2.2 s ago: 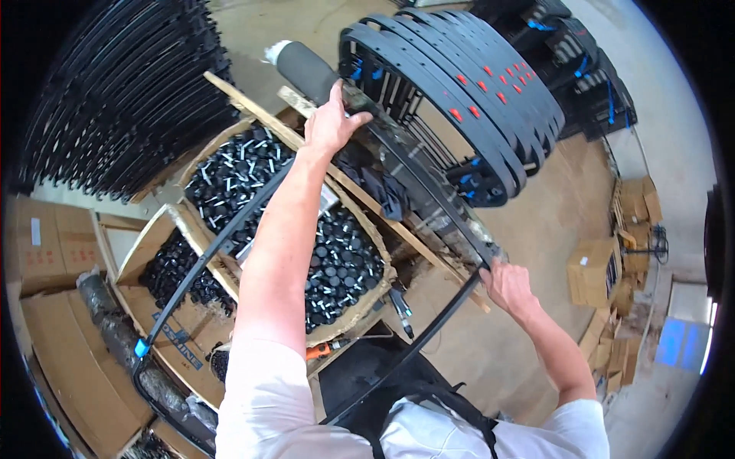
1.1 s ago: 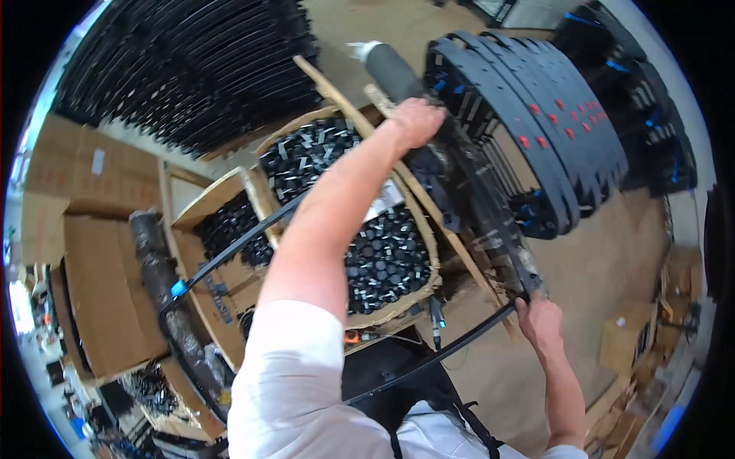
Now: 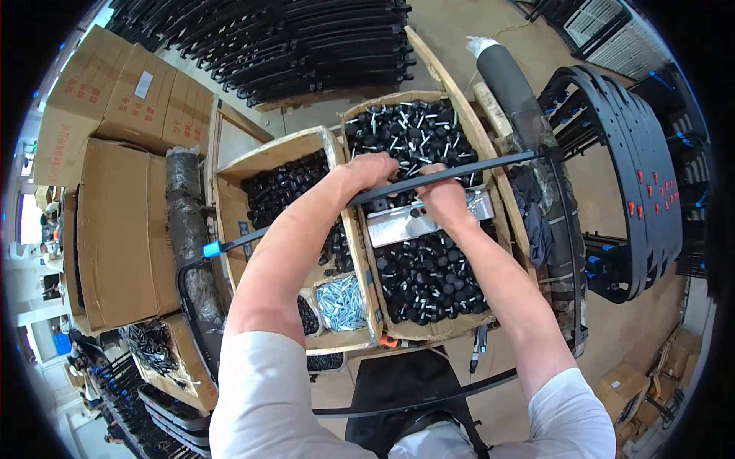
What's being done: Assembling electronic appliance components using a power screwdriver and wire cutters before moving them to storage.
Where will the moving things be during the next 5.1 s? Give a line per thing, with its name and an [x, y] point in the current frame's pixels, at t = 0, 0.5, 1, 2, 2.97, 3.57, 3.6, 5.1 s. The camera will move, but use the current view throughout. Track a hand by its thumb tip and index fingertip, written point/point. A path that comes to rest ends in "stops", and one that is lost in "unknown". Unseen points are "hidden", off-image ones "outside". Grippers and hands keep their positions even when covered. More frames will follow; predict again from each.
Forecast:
black tubular metal frame with blue clips: [390, 287] [346, 299] [330, 311] [349, 318] [329, 317] [324, 319] stops
round black threaded knob: hidden [293, 211] [336, 355] [416, 406] [430, 395] [430, 402] stops
round black threaded knob: hidden [353, 196] [348, 178] hidden [354, 177] [374, 175] [370, 170] [393, 176]
left hand: [390, 191]/[386, 174] [298, 221]/[298, 197] [337, 366]/[340, 347] [413, 415]/[420, 402] [425, 400]/[430, 393] [424, 409]/[432, 396] [426, 408]/[434, 397] [429, 413]/[421, 385]
right hand: [416, 187]/[422, 180] [372, 205]/[355, 187] [338, 188]/[352, 175] [352, 183]/[353, 167] [340, 178]/[374, 163] [387, 189]/[390, 162] [384, 187]/[385, 161] [381, 183]/[381, 158]

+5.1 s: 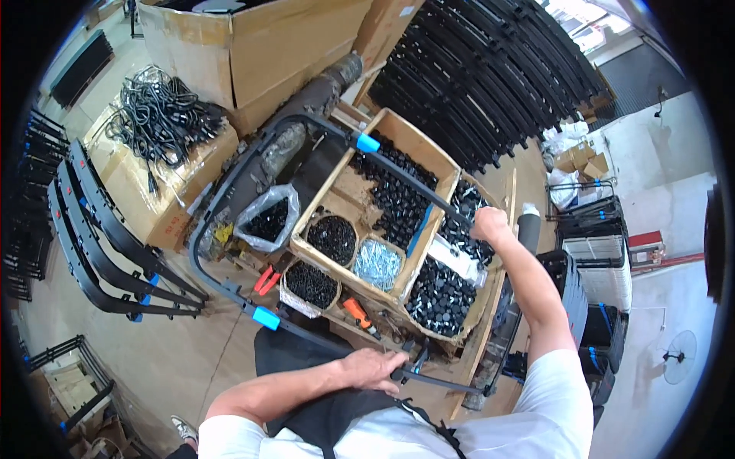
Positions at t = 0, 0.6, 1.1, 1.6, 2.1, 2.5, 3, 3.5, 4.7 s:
black tubular metal frame with blue clips: [362, 258] [361, 258] [358, 260] [361, 258] [365, 263] [356, 242] [370, 244] [371, 248] [376, 254]
round black threaded knob: [472, 224] [469, 209] [466, 216] [460, 213] hidden hidden hidden hidden hidden
bundled black power cord: hidden hidden hidden hidden hidden hidden [157, 148] hidden [306, 350]
left hand: [396, 385]/[402, 357] [395, 383]/[398, 364] [397, 388]/[398, 362] [391, 387]/[410, 361] [394, 377]/[411, 365] [138, 147]/[135, 147] [148, 130]/[147, 137] [60, 96]/[61, 89] [307, 374]/[315, 370]
right hand: [465, 221]/[473, 211] [473, 214]/[474, 212] [471, 214]/[473, 211] [473, 218]/[474, 215] [454, 207]/[461, 201] [392, 362]/[401, 355] [408, 379]/[422, 375] [415, 371]/[421, 365] [405, 369]/[413, 362]

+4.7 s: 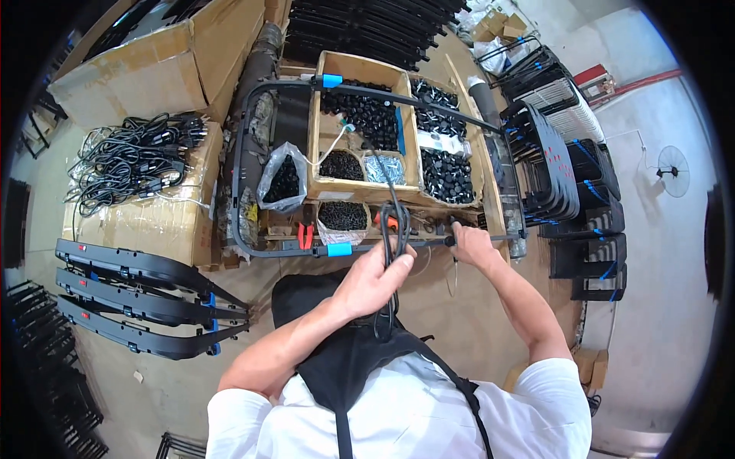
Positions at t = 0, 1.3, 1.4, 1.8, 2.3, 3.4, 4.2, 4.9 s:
bundled black power cord: [393, 241] [409, 311] [410, 312] [379, 337] [308, 291] [290, 295] [294, 304] [284, 295]
left hand: [407, 257]/[407, 255] [354, 257]/[388, 268] [349, 276]/[385, 275] [360, 319]/[366, 308] [283, 270]/[293, 266] [278, 269]/[288, 272] [301, 313]/[305, 313] [285, 316]/[291, 314]
right hand: [455, 241]/[458, 233] [420, 322]/[404, 321] [417, 325]/[400, 326] [390, 347]/[376, 350] [318, 298]/[320, 299] [296, 305]/[292, 305] [294, 278]/[297, 271] [275, 228]/[279, 238]

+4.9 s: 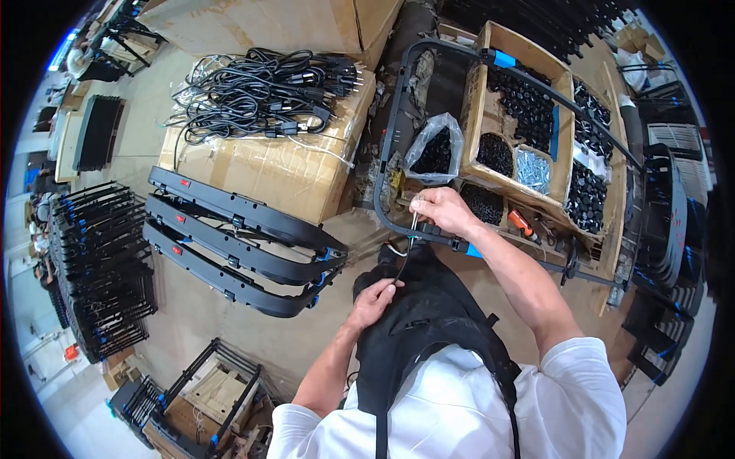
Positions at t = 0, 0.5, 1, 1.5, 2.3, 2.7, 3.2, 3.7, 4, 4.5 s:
bundled black power cord: [402, 270] [405, 242] [408, 230] [409, 239] [414, 236] [412, 241] [411, 251] [414, 246] [414, 245] [408, 249]
small black cord clip: hidden hidden hidden hidden hidden hidden [438, 139] [452, 149] [455, 149] [423, 245]
left hand: [394, 288]/[400, 286] [398, 260]/[402, 261] [402, 241]/[410, 241] [408, 245]/[411, 243] [411, 242]/[416, 243] [412, 241]/[417, 241] stops
right hand: [415, 201]/[415, 211] [451, 137]/[440, 140] [405, 177]/[406, 182] [405, 171]/[406, 172] [440, 153]/[442, 152] [446, 151]/[444, 146] [442, 142]/[447, 141] [452, 152]/[449, 148] [458, 149]/[455, 148] [430, 248]/[423, 248]

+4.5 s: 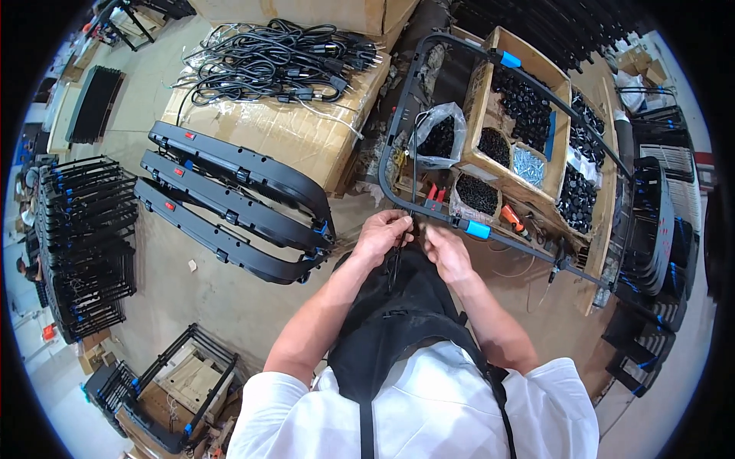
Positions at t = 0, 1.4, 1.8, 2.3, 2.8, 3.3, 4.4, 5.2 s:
bundled black power cord: [405, 229] [403, 217] [400, 217] [404, 215] [401, 222] [401, 225] [389, 215] [396, 210]
small black cord clip: [420, 227] [406, 220] [400, 222] [403, 219] [401, 232] [404, 232] hidden hidden
red-handled pliers: [436, 193] [436, 193] [436, 193] [436, 193] [436, 193] [434, 246] [421, 265] [408, 241]
left hand: [409, 217]/[411, 219] [403, 226]/[407, 220] [402, 225]/[406, 226] [404, 227]/[408, 229] [396, 236]/[397, 235] [401, 236]/[407, 234] [391, 226]/[390, 219] [426, 177]/[409, 175]
right hand: [428, 230]/[420, 230] [416, 221]/[411, 211] [410, 225]/[404, 221] [412, 224]/[411, 221] [420, 227]/[436, 206] [420, 253]/[422, 257] [420, 279]/[432, 237] [392, 258]/[412, 224]

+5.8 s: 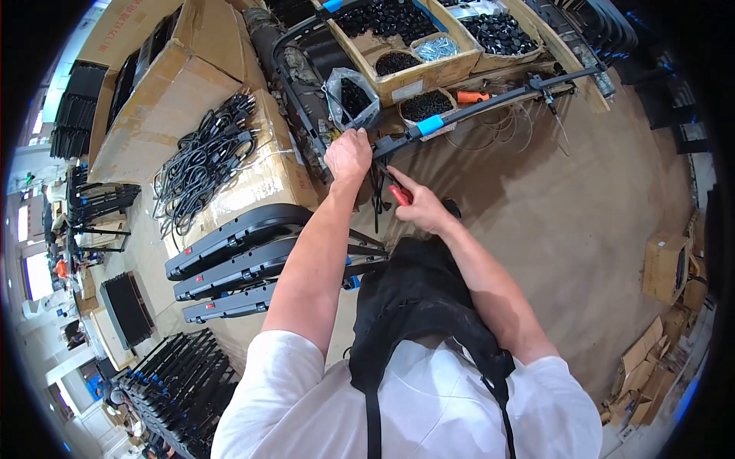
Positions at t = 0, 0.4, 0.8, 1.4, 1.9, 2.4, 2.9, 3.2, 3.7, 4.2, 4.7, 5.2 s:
red-handled pliers: [397, 192] [399, 193] [432, 201] [416, 153] [401, 142] stops
black vented plastic cover: hidden hidden hidden [155, 24] [152, 57] [127, 10] [297, 72] [306, 76] [305, 80] [314, 60] stops
orange power screwdriver: [472, 98] [472, 98] [472, 98] [472, 98] [472, 98] [472, 98] [472, 98] [472, 98] [472, 98] [489, 90] [531, 124] [572, 91]
left hand: [363, 130]/[357, 143] [363, 132]/[358, 146] [364, 126]/[360, 140] [183, 57]/[178, 60] [158, 74]/[135, 97] [172, 11]/[115, 38] [351, 118]/[301, 112] [356, 120]/[306, 113] [346, 126]/[297, 116] [428, 131]/[435, 117] [426, 129]/[429, 123] [433, 110]/[436, 117]
right hand: [404, 213]/[394, 169] [408, 211]/[402, 188] [433, 221]/[428, 216] [402, 158]/[403, 166] [501, 175]/[500, 180] [514, 168]/[512, 166] [524, 179]/[521, 173] [520, 172]/[518, 167] [463, 109]/[459, 117] [480, 98]/[480, 103] [514, 139]/[508, 139] [553, 117]/[554, 101]

